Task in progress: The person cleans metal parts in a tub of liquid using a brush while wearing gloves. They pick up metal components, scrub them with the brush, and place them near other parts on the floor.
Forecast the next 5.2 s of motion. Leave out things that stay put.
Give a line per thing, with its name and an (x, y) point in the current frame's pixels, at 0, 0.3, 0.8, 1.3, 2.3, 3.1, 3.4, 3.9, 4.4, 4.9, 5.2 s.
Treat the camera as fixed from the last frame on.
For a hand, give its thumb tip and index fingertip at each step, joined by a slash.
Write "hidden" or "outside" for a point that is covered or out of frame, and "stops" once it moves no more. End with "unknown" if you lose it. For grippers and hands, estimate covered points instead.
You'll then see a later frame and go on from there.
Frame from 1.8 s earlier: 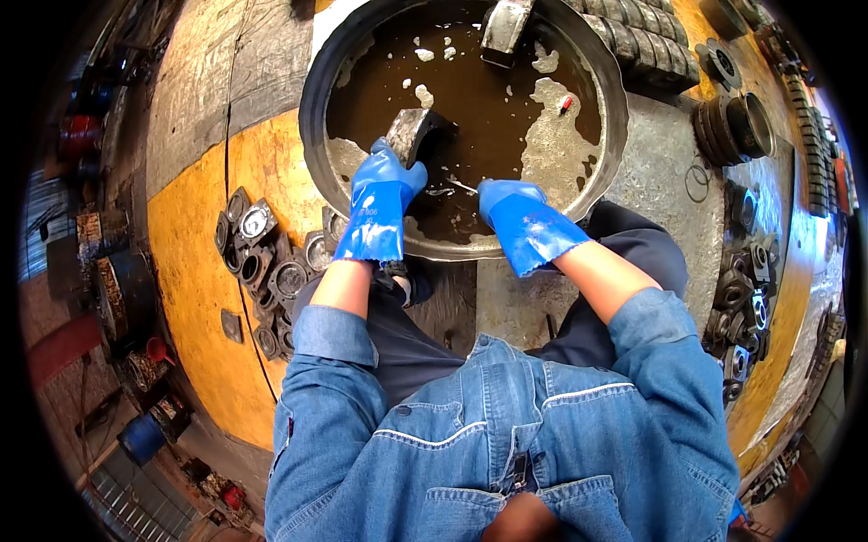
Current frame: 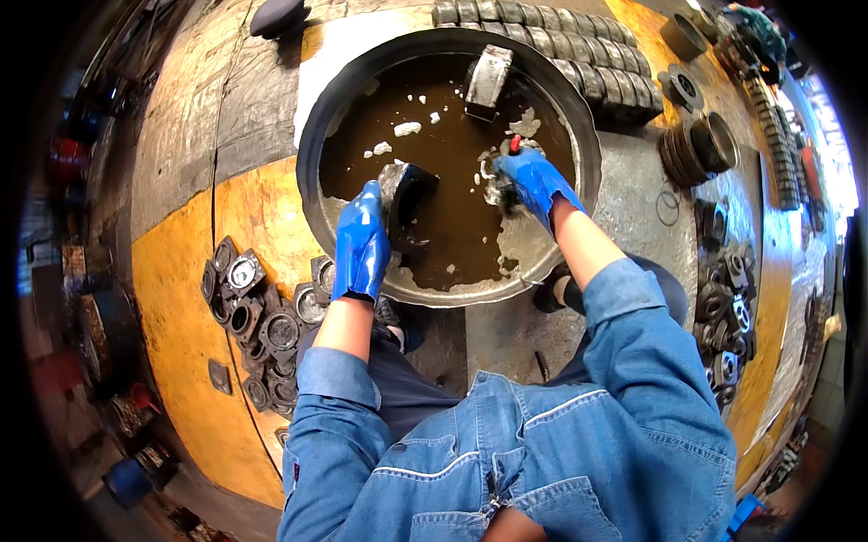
square metal bearing housing with round bore: (404, 198) (402, 213) (398, 211) (413, 198) (409, 194) (410, 195) (413, 182) (402, 202) (376, 206) (384, 201) (381, 198)
brush with red-tipped handle: (507, 165) (441, 189) (432, 187) (503, 182) (462, 230) (470, 176) (477, 202) (443, 201) (425, 188) (415, 204) (400, 203)
left hand: (380, 199)/(379, 186) (379, 206)/(375, 182) (374, 208)/(372, 187) (376, 196)/(377, 185) (372, 198)/(374, 178) (385, 179)/(390, 189) (392, 178)/(387, 185) (381, 185)/(376, 184) (352, 212)/(353, 188) (369, 188)/(383, 188) (363, 182)/(378, 186)
right hand: (499, 158)/(502, 164) (441, 186)/(432, 177) (435, 195)/(426, 182) (502, 166)/(497, 170) (449, 221)/(451, 231) (462, 170)/(461, 174) (465, 196)/(466, 209) (460, 187)/(451, 185) (415, 188)/(403, 178) (432, 232)/(431, 227) (409, 232)/(412, 223)

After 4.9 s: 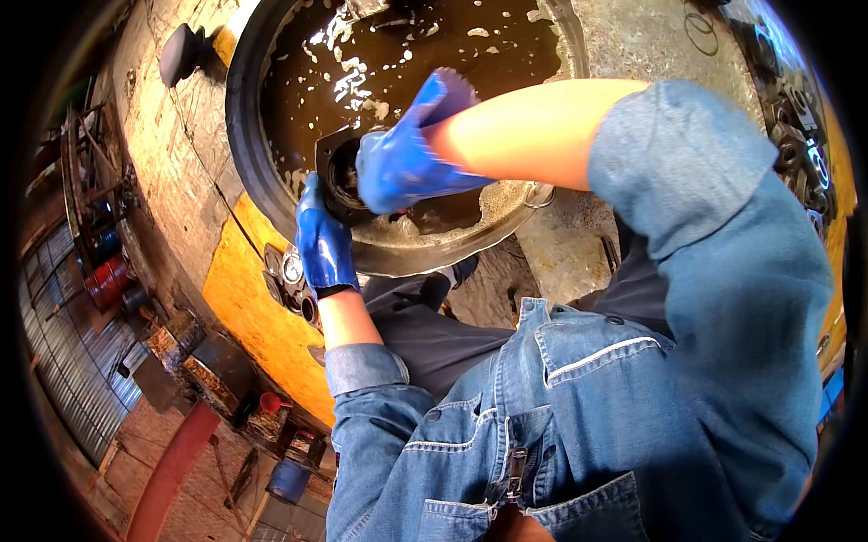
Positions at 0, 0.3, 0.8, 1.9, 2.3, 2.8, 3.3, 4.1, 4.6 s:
brush with red-tipped handle: (359, 173) (349, 177) (353, 167) (355, 187) (348, 174) (344, 173) (382, 156) (367, 146) hidden
right hand: (406, 180)/(405, 173) (385, 190)/(385, 178) (368, 179)/(369, 171) (372, 194)/(375, 181) (387, 192)/(387, 184) (402, 195)/(390, 195) (393, 129)/(380, 144) (384, 194)/(393, 185) (378, 196)/(379, 182)

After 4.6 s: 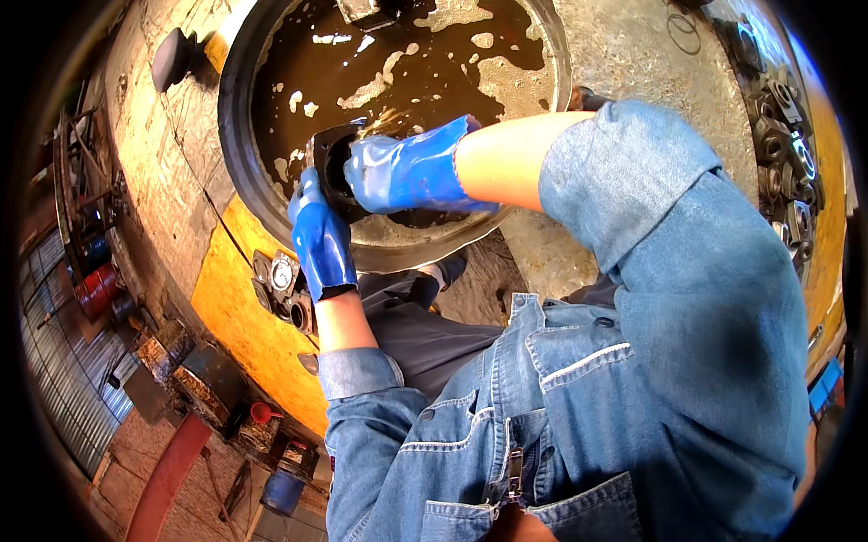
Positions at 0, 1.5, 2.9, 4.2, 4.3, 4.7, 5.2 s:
square metal bearing housing with round bore: (336, 169) (332, 174) (349, 170) (360, 152) (360, 150) (362, 136) (363, 129)
brush with red-tipped handle: hidden (341, 188) (375, 134) (390, 141) (397, 166) (400, 107) (394, 133)
left hand: (306, 169)/(326, 162) (305, 171)/(327, 160) (310, 167)/(332, 163) (345, 149)/(348, 147) (346, 143)/(346, 142) (360, 135)/(344, 145) (372, 135)/(348, 144)
right hand: (369, 196)/(370, 182) (385, 192)/(371, 172) (363, 154)/(353, 145) (383, 170)/(375, 158) (387, 159)/(359, 151) (403, 127)/(407, 117) (407, 163)/(409, 140)

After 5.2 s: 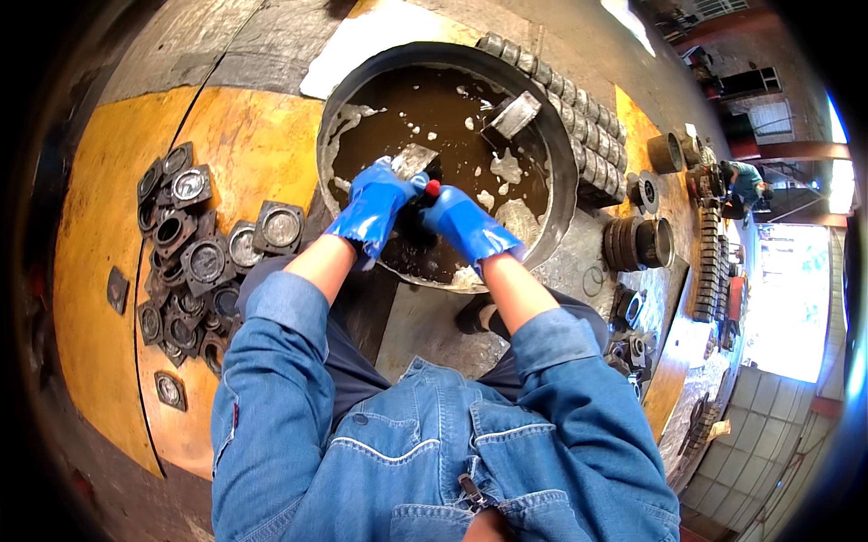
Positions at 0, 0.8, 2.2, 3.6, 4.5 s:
brush with red-tipped handle: (430, 194) (450, 196) (451, 193) (434, 201) (446, 202)

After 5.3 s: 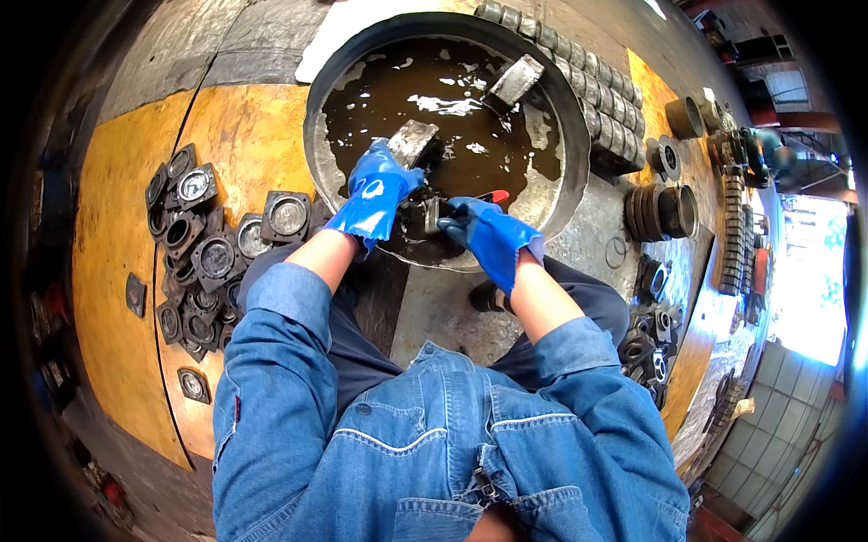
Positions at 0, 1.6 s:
square metal bearing housing with round bore: (415, 149) (432, 179)
brush with red-tipped handle: (461, 209) (506, 175)
left hand: (419, 175)/(381, 145) (390, 101)/(406, 114)
right hand: (452, 206)/(445, 201) (500, 162)/(491, 162)

